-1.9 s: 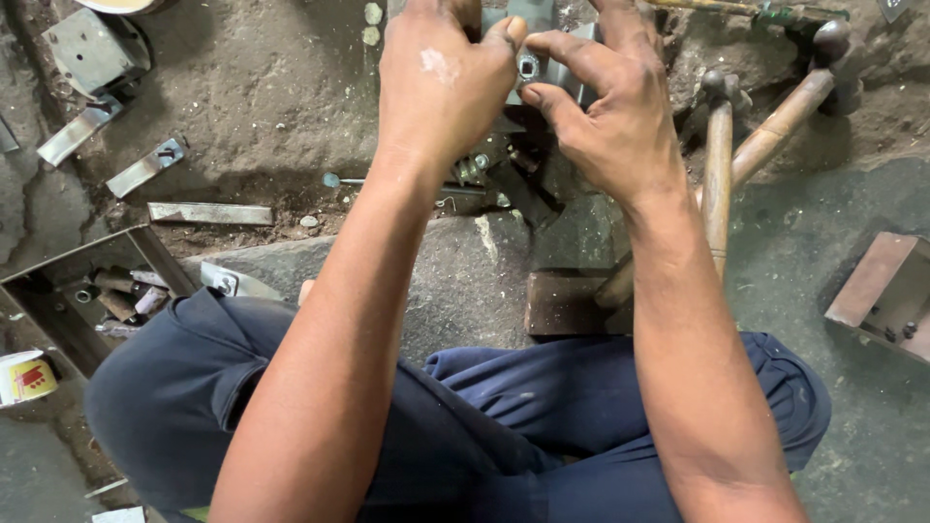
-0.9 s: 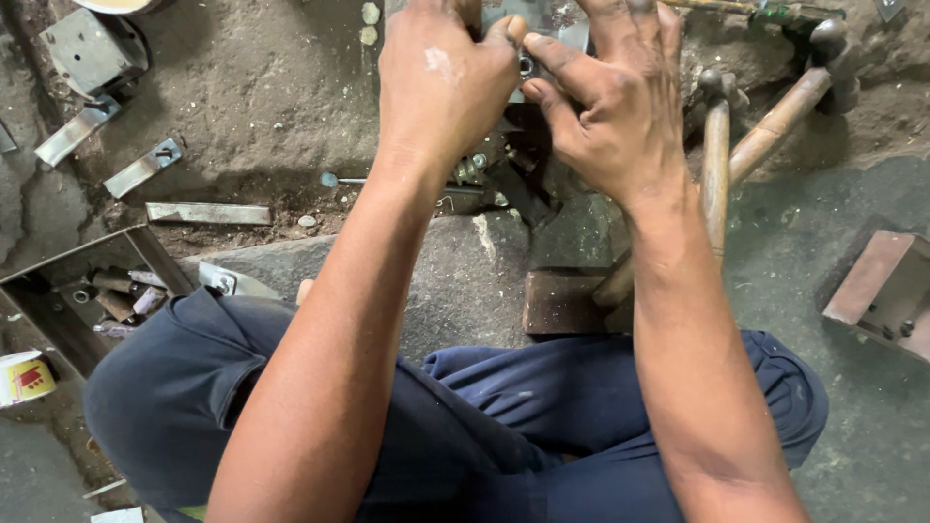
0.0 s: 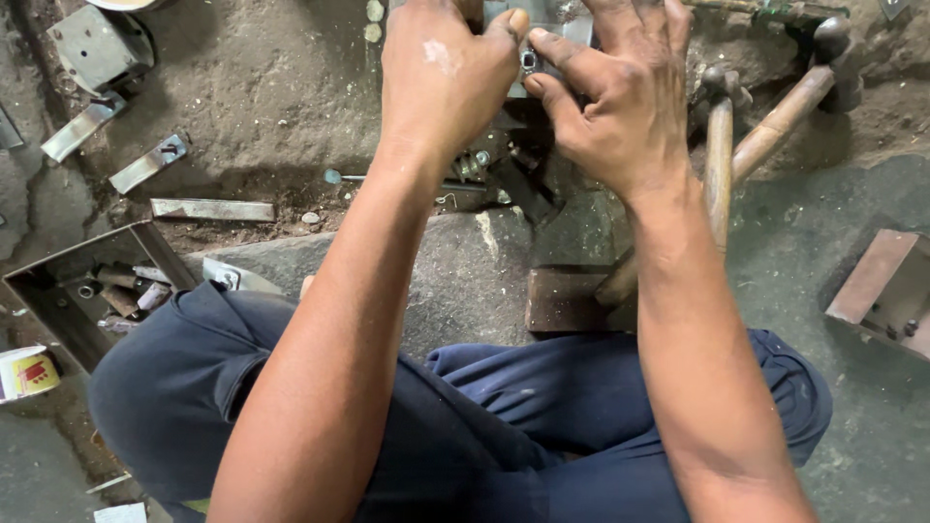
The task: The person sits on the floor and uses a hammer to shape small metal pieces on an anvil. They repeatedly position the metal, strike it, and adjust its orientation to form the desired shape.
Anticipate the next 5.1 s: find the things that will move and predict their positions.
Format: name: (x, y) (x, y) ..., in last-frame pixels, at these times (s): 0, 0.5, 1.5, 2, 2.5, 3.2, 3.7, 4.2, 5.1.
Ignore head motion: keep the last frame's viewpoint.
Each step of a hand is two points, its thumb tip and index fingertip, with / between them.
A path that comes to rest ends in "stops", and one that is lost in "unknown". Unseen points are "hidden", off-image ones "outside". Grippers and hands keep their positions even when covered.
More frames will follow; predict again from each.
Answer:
left hand: (516, 11)/(494, 15) (513, 12)/(490, 14) (512, 15)/(477, 27) (511, 17)/(477, 49) (510, 16)/(478, 49) (510, 19)/(475, 49) (511, 19)/(477, 43) (510, 19)/(477, 45) (513, 19)/(481, 37)

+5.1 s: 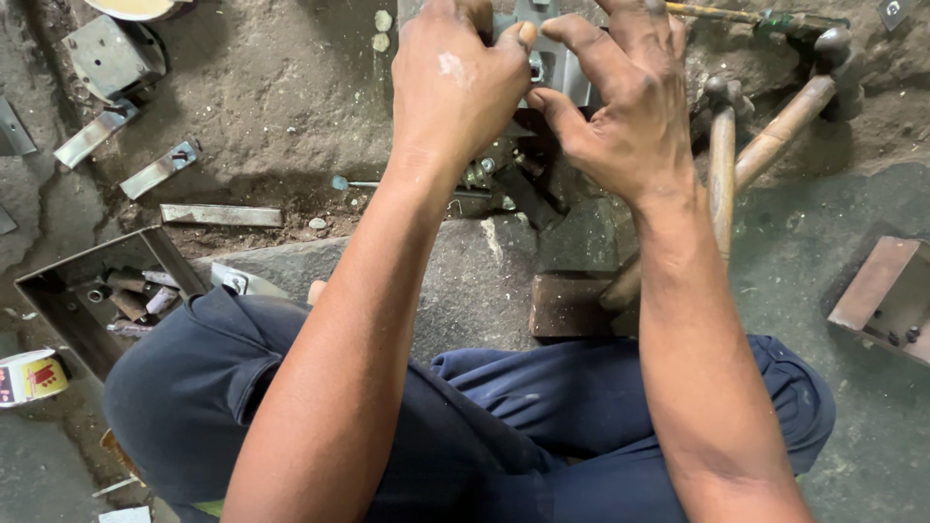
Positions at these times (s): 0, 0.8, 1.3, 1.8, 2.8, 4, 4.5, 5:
short hollow steel cylinder: hidden hidden hidden (595, 171) (706, 94) (528, 66) (528, 71) (517, 71)
right hand: (537, 100)/(546, 52) (542, 100)/(544, 62) (560, 89)/(556, 43) (670, 127)/(685, 83) (685, 103)/(689, 95) (553, 82)/outside (551, 89)/outside (673, 138)/(780, 54)

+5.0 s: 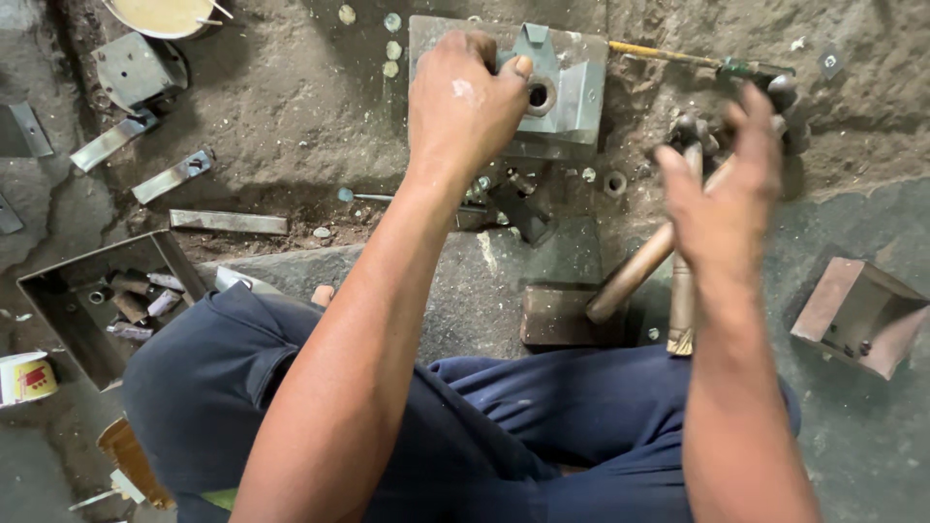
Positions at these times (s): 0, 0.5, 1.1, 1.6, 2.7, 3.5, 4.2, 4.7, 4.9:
bent sheet-metal bracket: (552, 87) (559, 93) (562, 98) (546, 95) (533, 83) (545, 95) (658, 150) (699, 109) (742, 126)
large ball-peen hammer with wooden handle: (712, 189) (708, 192) outside (713, 304) (582, 275) (687, 266) (827, 271) stops
short hollow steel cylinder: (538, 97) (538, 97) (538, 97) (538, 97) (538, 97) (538, 97) (624, 175) (592, 206) (569, 219)
left hand: (523, 59)/(492, 84) (519, 56)/(486, 76) (521, 61)/(489, 84) (507, 57)/(480, 75) (514, 44)/(494, 70) (508, 55)/(483, 79) (623, 131)/(604, 122) (616, 50)/(562, 100) (659, 57)/(572, 99)
right hand: (665, 163)/(759, 93) (701, 168)/(701, 176) outside/(926, 191) (625, 271)/(656, 188) (562, 257)/(588, 171) (655, 249)/(699, 171) (603, 191)/(653, 141) (589, 222)/(607, 194) (571, 233)/(582, 216)

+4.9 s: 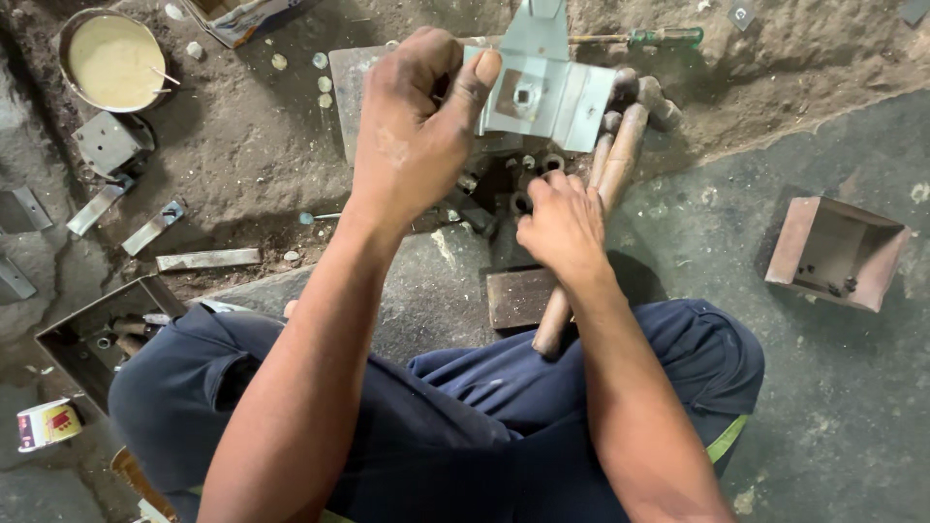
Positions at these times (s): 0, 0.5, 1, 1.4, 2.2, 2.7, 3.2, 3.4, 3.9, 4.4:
bent sheet-metal bracket: (533, 90) (451, 86) (449, 91) (463, 92) (463, 92) (463, 92) (478, 93) (474, 89) (460, 88) (460, 88)
short hollow steel cylinder: (525, 205) hidden hidden hidden (540, 181) stops
flat steel chisel: (468, 211) (468, 211) (478, 209) (544, 179) (469, 70) (433, 50) (469, 45) (486, 47) (489, 51) (477, 58)
left hand: (492, 50)/(444, 97) (409, 52)/(401, 85) (416, 61)/(400, 70) (425, 30)/(413, 15) (470, 73)/(462, 57) (450, 53)/(437, 39) (477, 76)/(452, 61) (477, 76)/(463, 50) (483, 74)/(478, 39) (462, 85)/(444, 57)
right hand: (527, 217)/(537, 200) (521, 181)/(538, 153) (477, 235)/(501, 210) (553, 189)/(561, 159) unknown

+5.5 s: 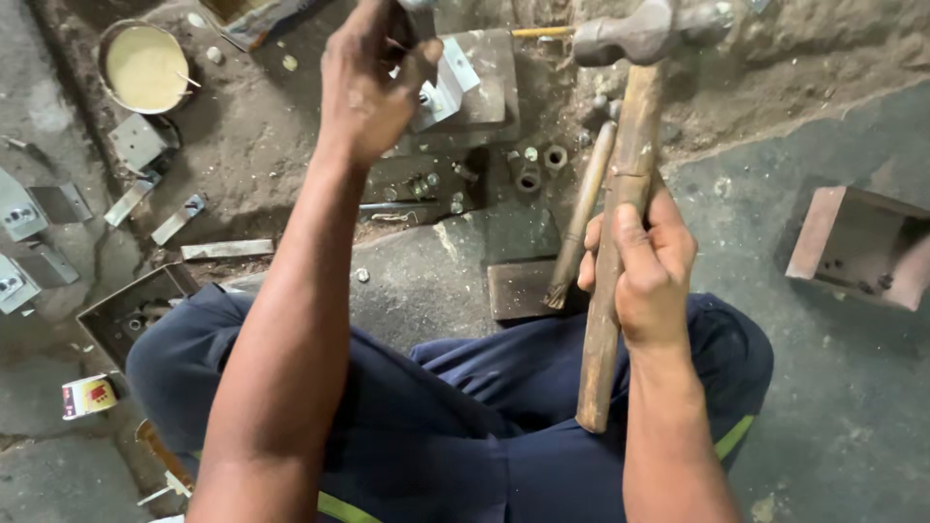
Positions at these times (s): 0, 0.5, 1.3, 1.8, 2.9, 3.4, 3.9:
bent sheet-metal bracket: (439, 81) (439, 81) (439, 81) (439, 81) (409, 84) (408, 73) (409, 74)
large ball-peen hammer with wooden handle: (626, 182) (628, 180) (630, 183) (626, 193) (640, 190) (594, 188) (571, 174)
flat steel chisel: (417, 20) (419, 33) (429, 49) (451, 68) (361, 24) (363, 29) (378, 30)
left hand: (434, 50)/(410, 35) (418, 64)/(415, 36) (416, 76)/(426, 46) (436, 98)/(448, 50) (385, 19)/(351, 15) (388, 37)/(360, 39) (397, 45)/(378, 38)
right hand: (627, 201)/(615, 165) (628, 193)/(609, 172) (626, 193)/(605, 179) (620, 197)/(599, 188) (654, 196)/(630, 189) (610, 196)/(587, 193) (581, 205)/(564, 193)

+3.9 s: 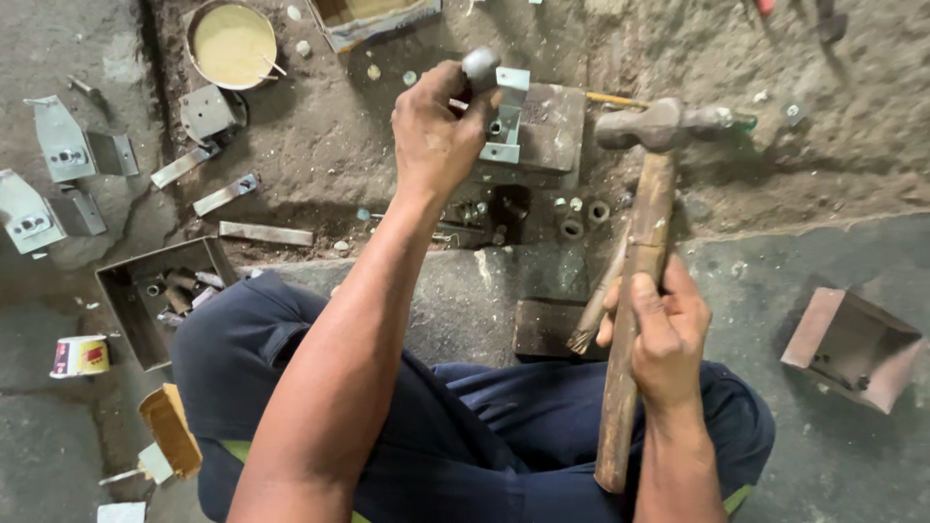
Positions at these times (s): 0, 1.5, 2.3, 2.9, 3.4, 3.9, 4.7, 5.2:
bent sheet-metal bracket: (497, 119) (503, 133) (497, 119) (497, 119) (497, 119) (497, 119) (515, 149) (532, 162)
large ball-peen hammer with wooden handle: (645, 250) (676, 252) (684, 243) (685, 240) (601, 248) (648, 263) (608, 257) (608, 257)
flat steel chisel: (480, 74) (504, 76) (512, 96) (525, 107) (529, 114) (458, 55) (476, 29) (530, 95)
left hand: (494, 91)/(477, 80) (518, 104)/(498, 71) (506, 120)/(514, 84) (511, 128)/(529, 94) (510, 137)/(520, 107) (440, 29)/(434, 12) (484, 60)/(471, 33) (526, 116)/(528, 92)
right hand: (641, 276)/(623, 261) (678, 267)/(692, 216) (677, 258)/(695, 206) (673, 260)/(695, 205) (595, 294)/(624, 228) (632, 261)/(674, 219) (486, 190)/(577, 124) (527, 179)/(553, 149)

